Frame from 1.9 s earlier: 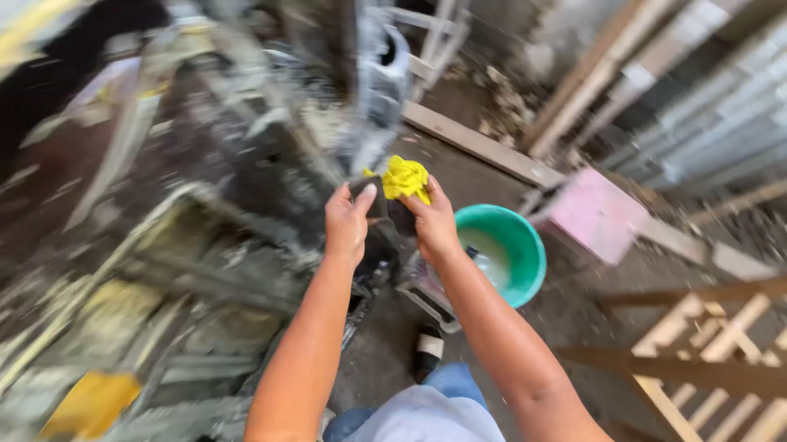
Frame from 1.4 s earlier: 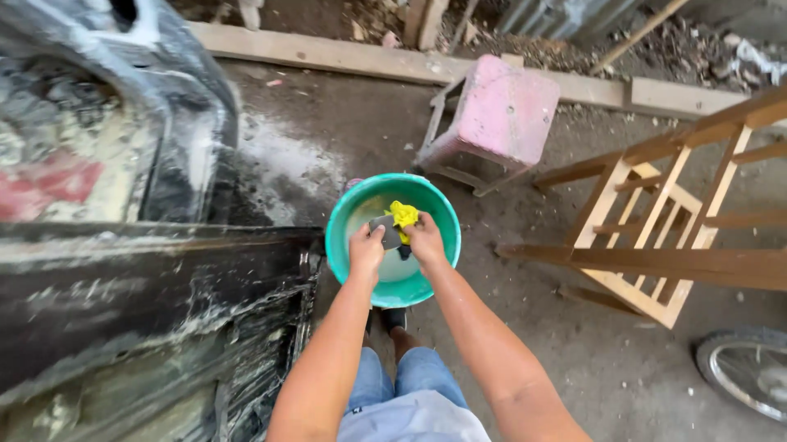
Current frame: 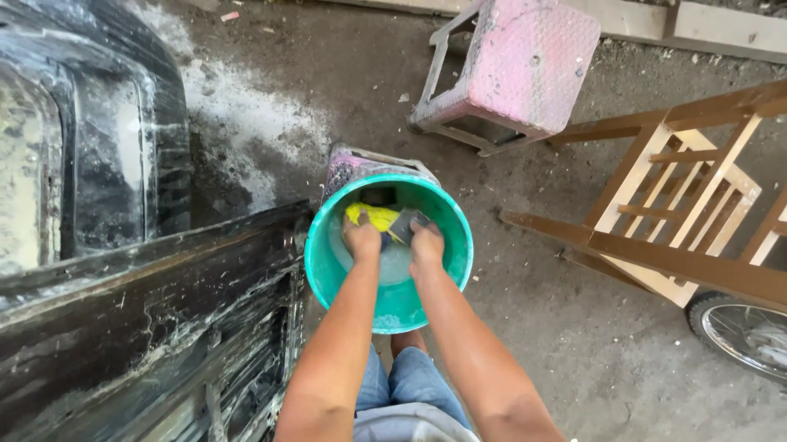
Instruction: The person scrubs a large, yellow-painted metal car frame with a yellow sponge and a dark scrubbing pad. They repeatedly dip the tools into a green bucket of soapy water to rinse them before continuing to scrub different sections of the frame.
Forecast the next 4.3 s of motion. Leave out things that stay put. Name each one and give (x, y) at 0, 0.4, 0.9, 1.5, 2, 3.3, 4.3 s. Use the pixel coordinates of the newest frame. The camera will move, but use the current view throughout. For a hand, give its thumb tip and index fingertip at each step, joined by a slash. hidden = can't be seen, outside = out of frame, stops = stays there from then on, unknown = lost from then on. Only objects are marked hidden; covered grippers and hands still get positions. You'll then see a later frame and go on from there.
yellow cloth sponge: (373, 217) (364, 218) (392, 229) outside hidden outside outside
dark scrubbing pad: (408, 226) (390, 223) (273, 298) outside outside outside outside
left hand: (363, 210)/(351, 207) (370, 220)/(370, 213) (397, 252)/(379, 232) outside unknown
right hand: (413, 217)/(414, 213) (390, 230)/(393, 222) (401, 225)/(383, 219) outside unknown

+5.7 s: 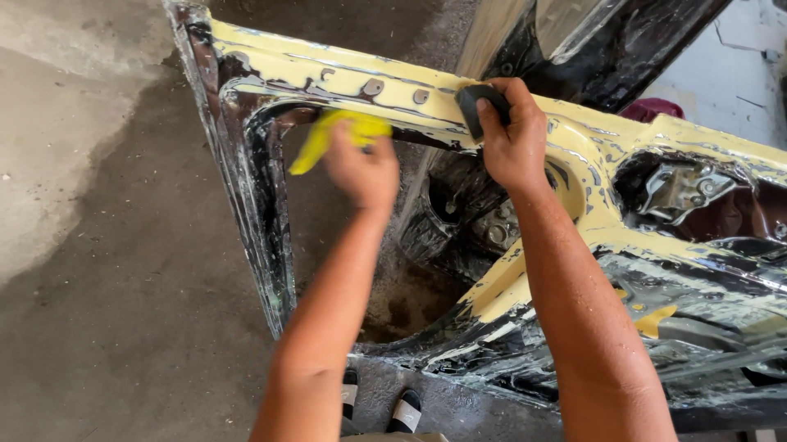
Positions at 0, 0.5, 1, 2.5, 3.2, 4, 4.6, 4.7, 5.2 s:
yellow cloth sponge: (338, 133) (322, 129) (327, 128) (530, 252) (582, 243) (509, 131) (533, 152) (496, 145) (594, 231)
dark scrubbing pad: (482, 108) (482, 106) (487, 107) (599, 169) (648, 200) (659, 262) (644, 261) (645, 264) (638, 268)
left hand: (378, 142)/(352, 125) (357, 146)/(342, 125) (350, 131)/(318, 115) (540, 269)/(536, 244) (586, 269)/(600, 262) (535, 164)/(521, 138) (562, 193)/(546, 160) (533, 175)/(512, 145) (595, 262)/(600, 234)
right hand: (482, 102)/(487, 90) (485, 98)/(490, 90) (487, 101)/(493, 91) (605, 165)/(605, 153) (647, 201)/(654, 188) (663, 258)/(666, 253) (648, 258)/(654, 252) (648, 260)/(653, 254) (642, 269)/(647, 262)

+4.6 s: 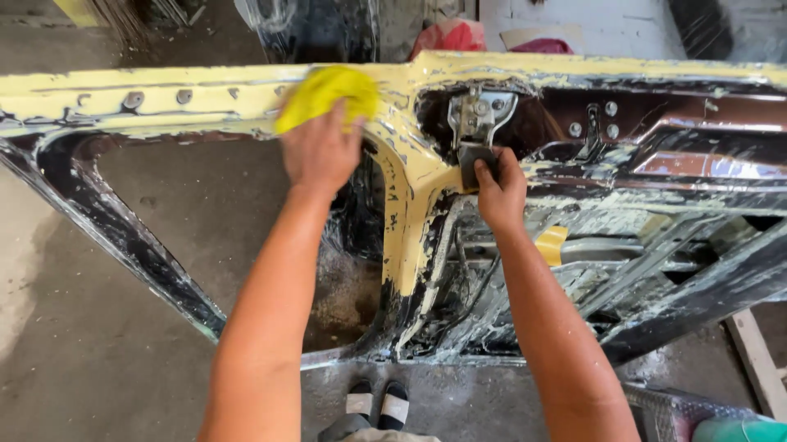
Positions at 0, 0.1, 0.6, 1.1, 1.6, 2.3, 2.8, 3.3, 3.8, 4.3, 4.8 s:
yellow cloth sponge: (327, 97) (288, 100) (415, 152) (407, 144) (266, 113) (153, 117) (384, 110) (261, 116) (429, 227) (470, 188) (474, 198)
dark scrubbing pad: (477, 166) (476, 168) (471, 174) (475, 180) (472, 181) (467, 177) (451, 181) (452, 183) (504, 210) (510, 222) (545, 237)
left hand: (367, 125)/(349, 101) (332, 117)/(310, 97) (423, 178)/(422, 153) (422, 170)/(415, 144) (313, 127)/(289, 108) (206, 123)/(173, 105) (410, 134)/(393, 106) (304, 137)/(286, 109) (423, 229)/(441, 214) (468, 203)/(481, 189) (467, 210)/(500, 191)
right hand: (478, 162)/(482, 155) (477, 164)/(480, 156) (474, 173)/(477, 166) (476, 178)/(478, 171) (473, 181)/(475, 173) (467, 175)/(471, 169) (452, 178)/(456, 173) (455, 180)/(457, 176) (506, 205)/(507, 199) (516, 218)/(516, 213) (551, 233)/(552, 230)

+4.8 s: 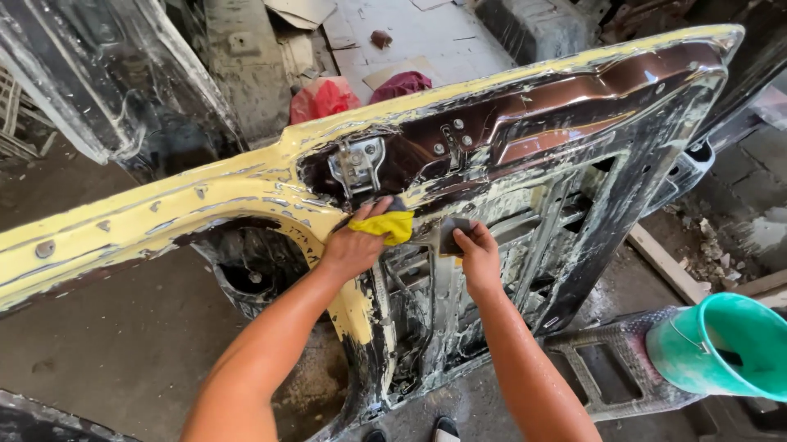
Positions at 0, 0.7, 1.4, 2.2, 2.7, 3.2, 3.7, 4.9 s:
yellow cloth sponge: (385, 225) (385, 235) (377, 225) (269, 235) (338, 253) (380, 265) (524, 268) (660, 334)
dark scrubbing pad: (455, 236) (457, 235) (453, 228) (409, 233) (387, 251) (410, 255) (547, 276) (667, 344)
left hand: (384, 237)/(404, 211) (383, 246)/(401, 226) (378, 235)/(388, 216) (278, 242)/(287, 220) (342, 266)/(349, 253) (370, 259)/(387, 249) (524, 263)/(536, 260) (668, 337)/(660, 319)
right hand: (458, 231)/(458, 228) (461, 228)/(461, 224) (456, 224)/(456, 221) (414, 228)/(413, 225) (391, 246)/(392, 242) (405, 252)/(407, 248) (549, 269)/(546, 268) (672, 342)/(670, 346)

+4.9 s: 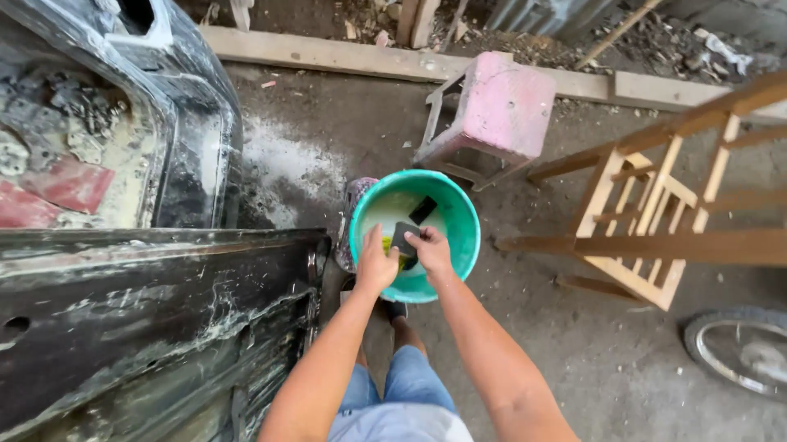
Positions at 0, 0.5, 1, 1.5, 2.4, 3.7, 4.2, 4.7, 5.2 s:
yellow cloth sponge: (390, 249) (396, 261) (403, 274) (371, 230) hidden outside hidden hidden hidden
dark scrubbing pad: (407, 238) (381, 242) (382, 242) (345, 240) outside outside outside outside outside
left hand: (397, 248)/(380, 227) (386, 241)/(380, 240) (381, 241)/(378, 241) (351, 249)/(344, 250) outside outside outside outside outside
right hand: (409, 234)/(412, 236) (390, 265)/(392, 247) (408, 271)/(405, 264) (363, 238)/(355, 234) unknown

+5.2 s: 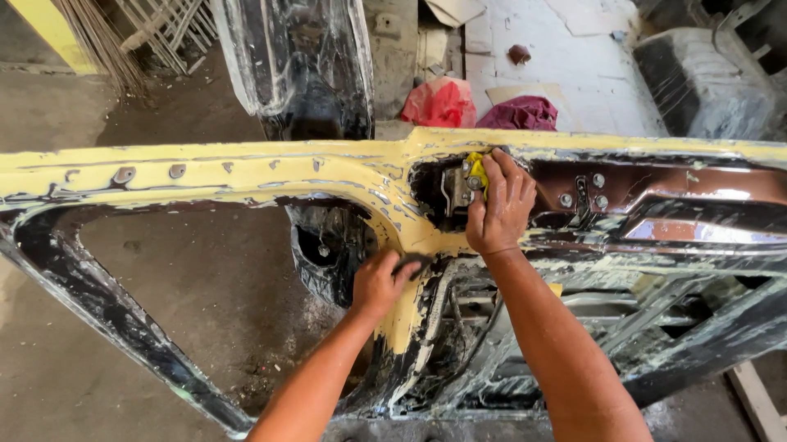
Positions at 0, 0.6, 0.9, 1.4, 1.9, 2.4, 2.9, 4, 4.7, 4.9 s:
dark scrubbing pad: (413, 264) (416, 257) (403, 299) (410, 246) (410, 269) (407, 286) (411, 258) (398, 319) (410, 267) (406, 298)
left hand: (414, 259)/(398, 263) (416, 259)/(394, 264) (411, 293)/(387, 282) (414, 254)/(389, 254) (416, 269)/(390, 258) (420, 284)/(392, 265) (418, 259)/(391, 255) (409, 320)/(387, 297) (419, 270)/(390, 258) (419, 293)/(391, 275)

